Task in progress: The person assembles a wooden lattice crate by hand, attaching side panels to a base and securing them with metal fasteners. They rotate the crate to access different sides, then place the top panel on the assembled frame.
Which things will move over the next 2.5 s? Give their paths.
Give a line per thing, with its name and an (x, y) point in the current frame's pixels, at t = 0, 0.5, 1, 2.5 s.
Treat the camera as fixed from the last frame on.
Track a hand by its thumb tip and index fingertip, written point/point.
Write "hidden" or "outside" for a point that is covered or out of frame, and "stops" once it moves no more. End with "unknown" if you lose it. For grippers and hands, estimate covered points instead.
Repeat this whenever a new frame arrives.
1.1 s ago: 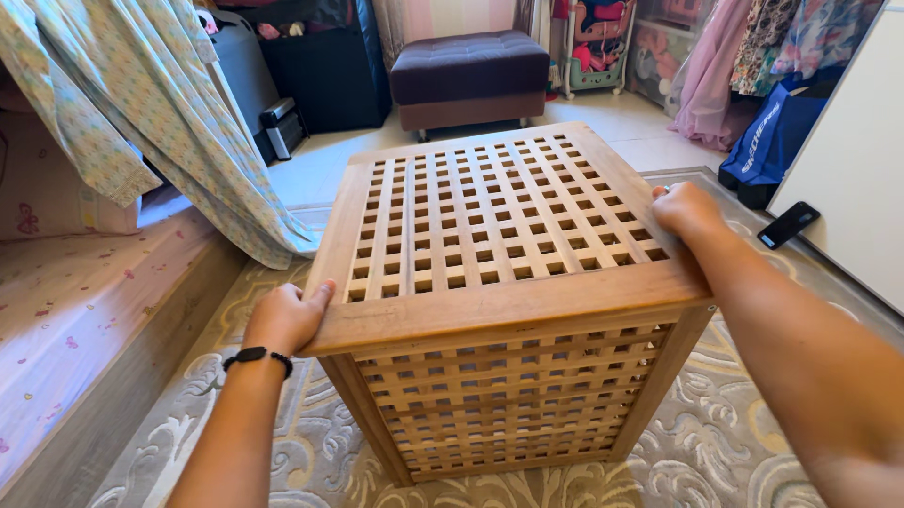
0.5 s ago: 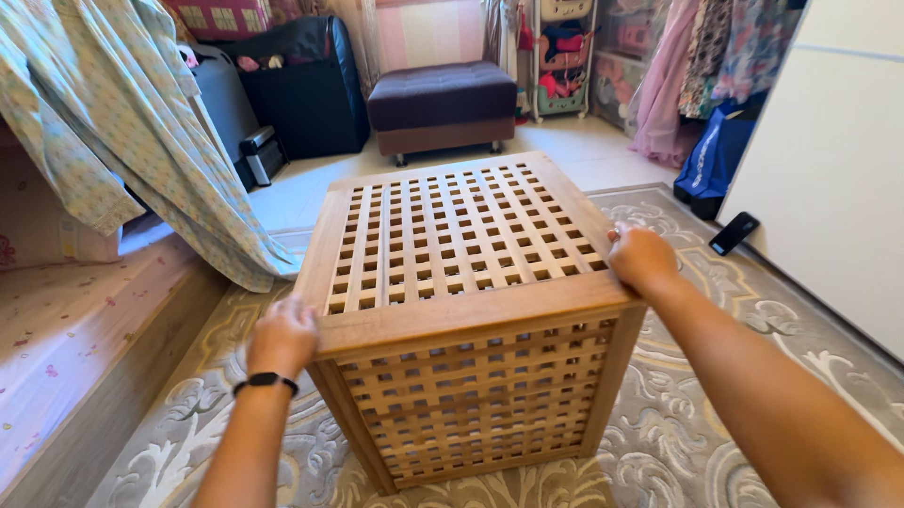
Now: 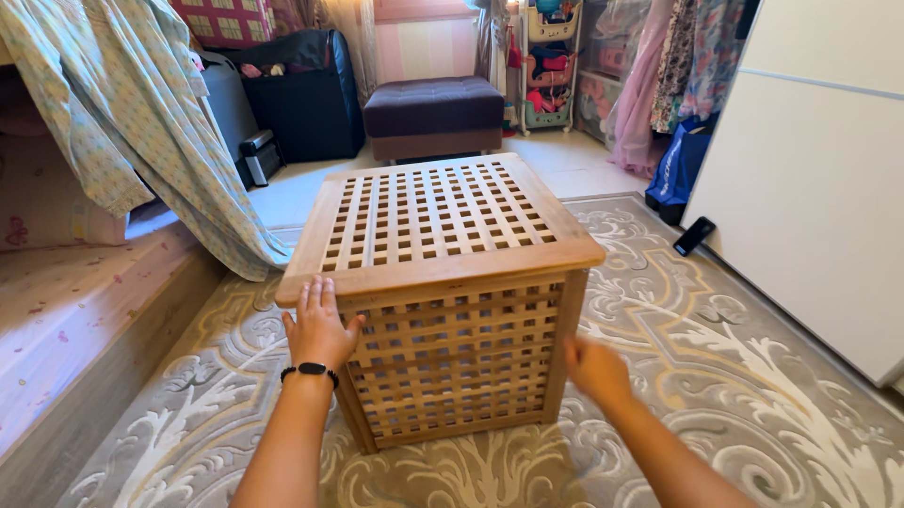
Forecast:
left hand: (362, 318)/(325, 279) (373, 318)/(345, 289) (368, 255)/(400, 319) (333, 303)/(365, 374)
right hand: (570, 341)/(576, 351) (591, 475)/(609, 496) (613, 232)/(592, 304) (670, 262)/(658, 346)

